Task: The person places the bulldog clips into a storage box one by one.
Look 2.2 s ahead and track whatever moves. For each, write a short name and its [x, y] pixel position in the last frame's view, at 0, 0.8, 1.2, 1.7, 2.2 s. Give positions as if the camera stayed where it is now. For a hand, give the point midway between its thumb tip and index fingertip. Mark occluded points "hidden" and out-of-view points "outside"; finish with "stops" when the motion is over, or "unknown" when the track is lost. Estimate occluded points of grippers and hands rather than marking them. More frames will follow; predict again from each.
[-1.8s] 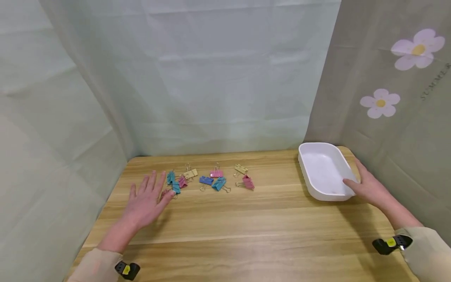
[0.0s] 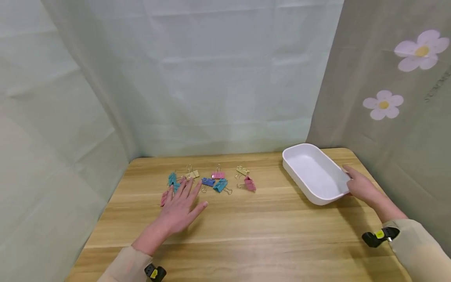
white storage box: [316, 174] [313, 173] [307, 173] stops
left hand: [195, 192] [196, 193] [200, 192] [203, 191] [205, 191]
right hand: [341, 176] [330, 186] [328, 184] [335, 175] [331, 173]

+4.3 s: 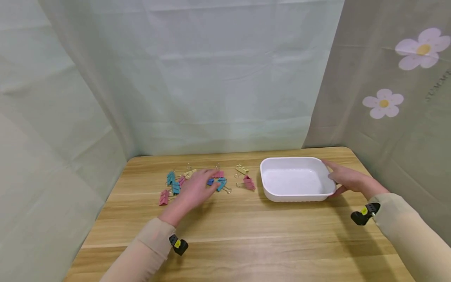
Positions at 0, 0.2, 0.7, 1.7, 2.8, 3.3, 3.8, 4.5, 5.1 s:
teal bulldog clip: [221, 185] [221, 185] [221, 185] [221, 185] [221, 184] [226, 185] [225, 186] [226, 179] [230, 176]
left hand: [213, 177] [212, 178] [214, 181] [216, 185] [216, 184] [215, 182] [215, 178] [216, 172] [220, 167]

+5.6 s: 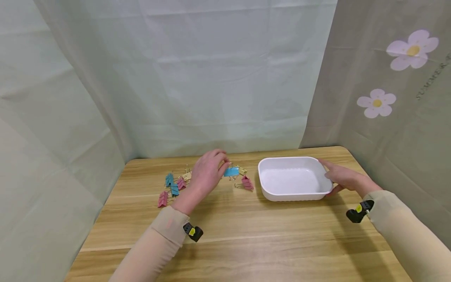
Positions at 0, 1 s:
teal bulldog clip: [232, 172] [249, 168]
left hand: [222, 164] [242, 160]

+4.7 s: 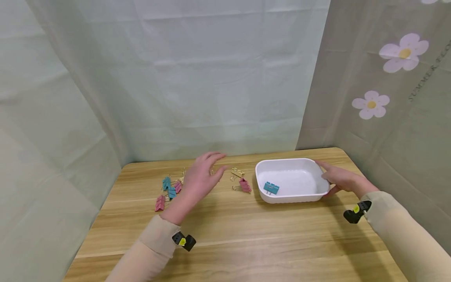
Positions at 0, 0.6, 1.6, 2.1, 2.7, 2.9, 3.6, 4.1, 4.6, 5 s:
left hand: [219, 161] [205, 162] [182, 168] [178, 169] [179, 174] [180, 177] [185, 183] [187, 185] stops

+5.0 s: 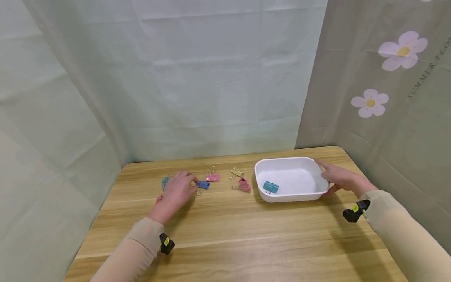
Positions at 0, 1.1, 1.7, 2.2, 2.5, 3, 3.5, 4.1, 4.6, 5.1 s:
dark blue bulldog clip: [203, 185] [203, 185] [200, 187] [199, 188] [199, 186] [200, 184] [200, 181] [203, 179] [207, 176] [212, 176]
left hand: [189, 186] [189, 185] [188, 184] [186, 182] [186, 181] [187, 179] [187, 177] [189, 174] [193, 172] [197, 171]

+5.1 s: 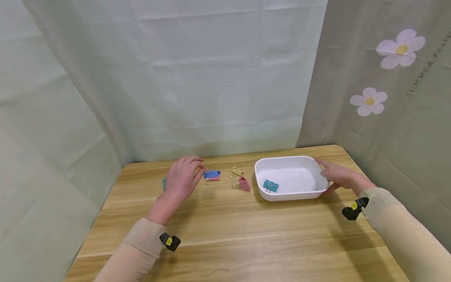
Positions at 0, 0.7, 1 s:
dark blue bulldog clip: [211, 175] [220, 172] [225, 171]
left hand: [197, 170] [207, 168] [212, 166]

